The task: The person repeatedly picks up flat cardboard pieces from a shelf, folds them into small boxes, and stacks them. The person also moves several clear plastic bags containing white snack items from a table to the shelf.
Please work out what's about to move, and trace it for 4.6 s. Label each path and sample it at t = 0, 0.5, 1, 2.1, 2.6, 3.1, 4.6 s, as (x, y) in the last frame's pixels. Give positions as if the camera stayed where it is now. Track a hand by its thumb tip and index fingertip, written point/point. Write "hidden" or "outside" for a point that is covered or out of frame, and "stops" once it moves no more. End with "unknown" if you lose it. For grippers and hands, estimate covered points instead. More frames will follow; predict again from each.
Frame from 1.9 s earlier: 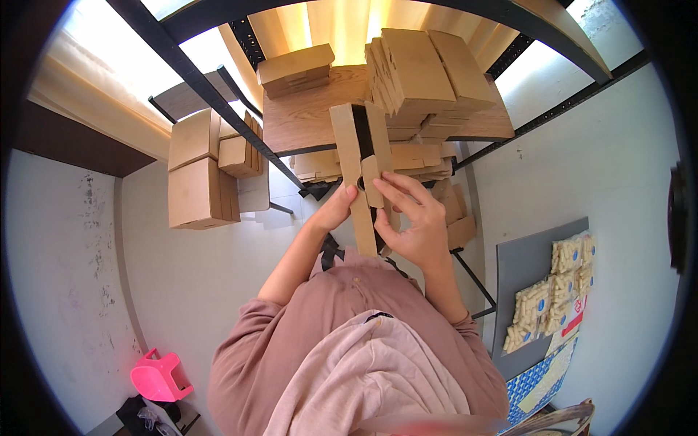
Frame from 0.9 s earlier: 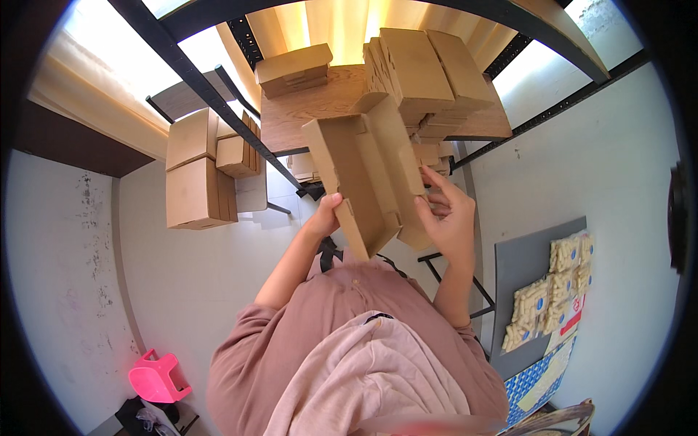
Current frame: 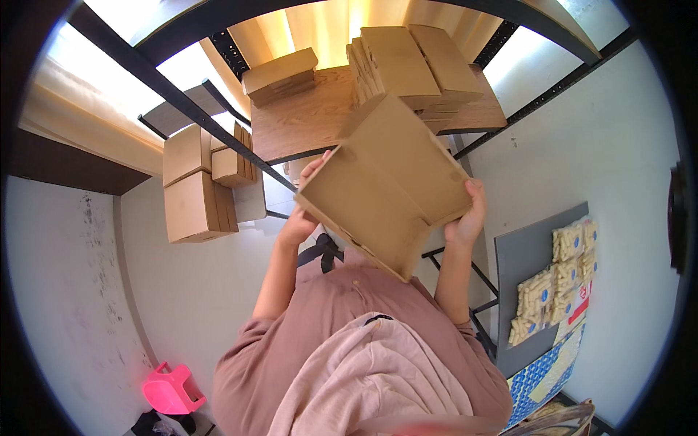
small brown cardboard box: (382, 187) (377, 211) (367, 223) (362, 202) (350, 211) (353, 209) (318, 172)
left hand: (313, 222)/(323, 166) (318, 210)/(324, 180) (289, 180)/(334, 161) (354, 192)/(374, 177) (337, 200)/(376, 186) (339, 200)/(379, 188) (302, 191)/(334, 162)
right hand: (468, 182)/(465, 186) (458, 202)/(452, 204) (406, 264)/(414, 257) (395, 239)/(398, 209) (386, 237)/(379, 206) (383, 239)/(372, 208) (360, 240)/(385, 175)

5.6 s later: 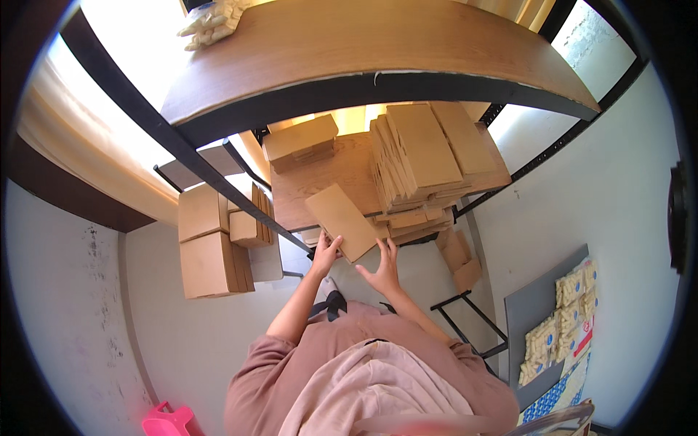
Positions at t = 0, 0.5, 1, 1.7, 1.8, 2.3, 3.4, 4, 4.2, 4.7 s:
small brown cardboard box: (342, 221) (362, 194) stops
small brown cardboard box: (301, 137) (301, 137) (300, 144) (307, 149) (312, 167) (367, 261) (407, 317) (383, 310) (379, 302) (390, 293)
left hand: (338, 235)/(331, 224) (352, 212)/(341, 203) (308, 162)/(301, 130) (306, 170)/(296, 134) (315, 191)/(314, 155) (363, 278)/(369, 233) (322, 277)/(329, 258) (312, 289)/(323, 234) (315, 288)/(323, 239) (330, 283)/(326, 236)
right hand: (357, 268)/(377, 239) (360, 270)/(378, 254) (362, 267)/(378, 253) (371, 273)/(385, 256) (360, 265)/(374, 242) (365, 297)/(381, 249) (448, 286)/(437, 269) (452, 271)/(429, 252) (445, 272)/(421, 258) (458, 253)/(435, 239)

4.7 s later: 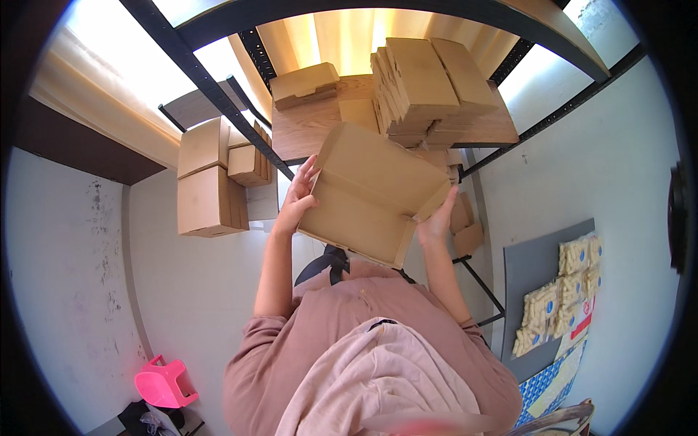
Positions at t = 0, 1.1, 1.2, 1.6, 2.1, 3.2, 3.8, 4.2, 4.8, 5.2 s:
small brown cardboard box: (371, 196) (383, 207) (383, 210) (379, 219) (373, 229) (355, 188) (364, 203) (362, 201) (337, 190) (344, 145)
left hand: (316, 203)/(317, 156) (332, 219)/(339, 195) (332, 217)/(338, 199) (318, 204)/(326, 198) (318, 207)/(324, 201) (341, 212)/(374, 199) (357, 229)/(378, 204) (356, 230)/(379, 203) (336, 208)/(357, 202) (317, 191)/(323, 188)
right hand: (457, 188)/(434, 174) (441, 196)/(432, 189) (440, 197)/(434, 192) (445, 204)/(431, 192) (442, 230)/(427, 212) (401, 247)/(392, 209) (371, 213)/(382, 167) (373, 213)/(380, 167) (343, 243)/(357, 192) (343, 191)/(362, 156)

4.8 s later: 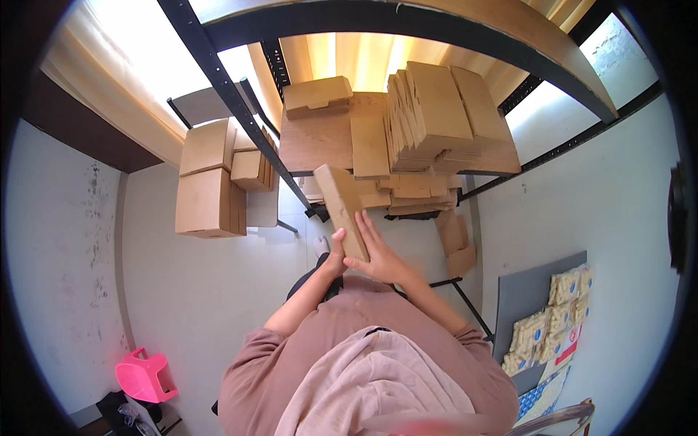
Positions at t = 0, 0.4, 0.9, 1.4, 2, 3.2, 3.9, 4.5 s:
small brown cardboard box: (344, 210) (352, 165) (365, 140) stops
small brown cardboard box: (317, 94) (317, 94) (317, 94) (317, 94) (329, 107) (343, 190) (385, 227) (373, 240)
left hand: (339, 227)/(359, 222) (321, 207)/(326, 204) (287, 187)/(298, 187) (284, 178)/(292, 177) (260, 203)/(264, 202) (346, 211)/(351, 194) (326, 254)/(347, 227) (325, 223)/(333, 197)
right hand: (345, 263)/(362, 213) (346, 209)/(369, 176) (350, 177)/(364, 153) (341, 163)/(352, 140) (341, 92)/(357, 83) (358, 237)/(377, 192) (445, 206)/(423, 197) (439, 183)/(412, 179)

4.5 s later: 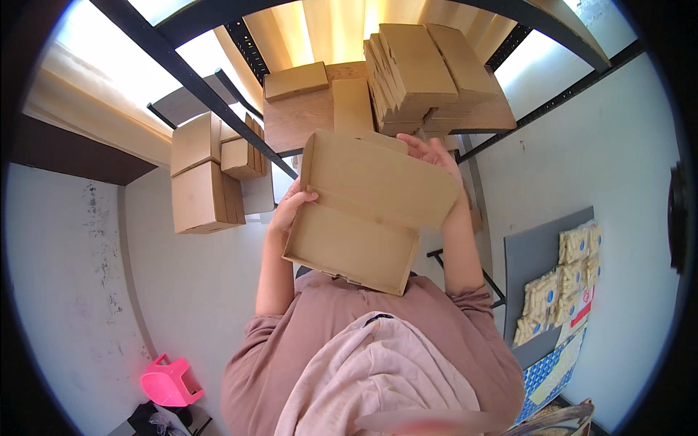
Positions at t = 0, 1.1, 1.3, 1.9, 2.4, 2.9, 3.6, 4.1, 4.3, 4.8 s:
small brown cardboard box: (365, 209) (351, 243) (356, 233) (355, 238) (337, 203) (343, 207) (342, 208) (333, 208) (328, 206) (321, 158)
left hand: (316, 197)/(321, 170) (290, 205)/(312, 207) (286, 207)/(306, 205) (289, 204)/(313, 190) (352, 224)/(347, 187) (338, 206)/(357, 192) (337, 205)/(358, 191) (328, 201)/(352, 189) (328, 198)/(352, 192) (319, 180)/(320, 171)
right hand: (430, 143)/(401, 141) (449, 189)/(397, 184) (459, 172)/(406, 168) (409, 213)/(397, 201) (391, 207)/(384, 200) (363, 223)/(369, 173) (359, 222)/(361, 178) (345, 242)/(350, 188) (341, 254)/(342, 195) (358, 193)/(362, 185)

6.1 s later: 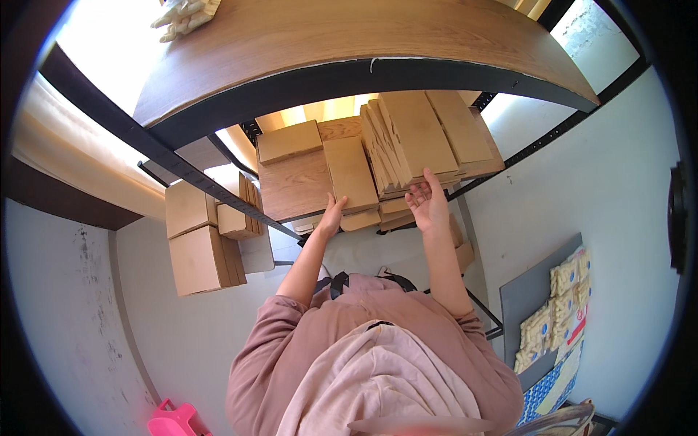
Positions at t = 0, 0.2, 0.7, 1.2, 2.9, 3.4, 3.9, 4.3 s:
small brown cardboard box: (289, 142) (289, 142) (289, 142) (289, 142) (331, 165) (341, 167) (348, 165) hidden
flat brown cardboard box: (418, 134) (413, 133) (328, 180) (360, 174) (360, 174) hidden hidden hidden
flat brown cardboard box: (459, 126) (459, 126) (459, 126) (459, 126) (459, 126) (459, 126) (455, 126) (361, 164)
left hand: (345, 195)/(336, 190) (340, 190)/(316, 183) (319, 197)/(304, 182) (323, 173)/(299, 169) (348, 166)/(300, 155) (349, 183)/(310, 165) (343, 174)/(326, 167) (311, 177)/(307, 162)
right hand: (427, 171)/(425, 176) (423, 174)/(423, 178) (387, 226)/(393, 212) (448, 214)/(454, 208) (348, 242)/(336, 217) (444, 183)/(481, 176) (448, 162)/(486, 149) (372, 224)/(409, 195)

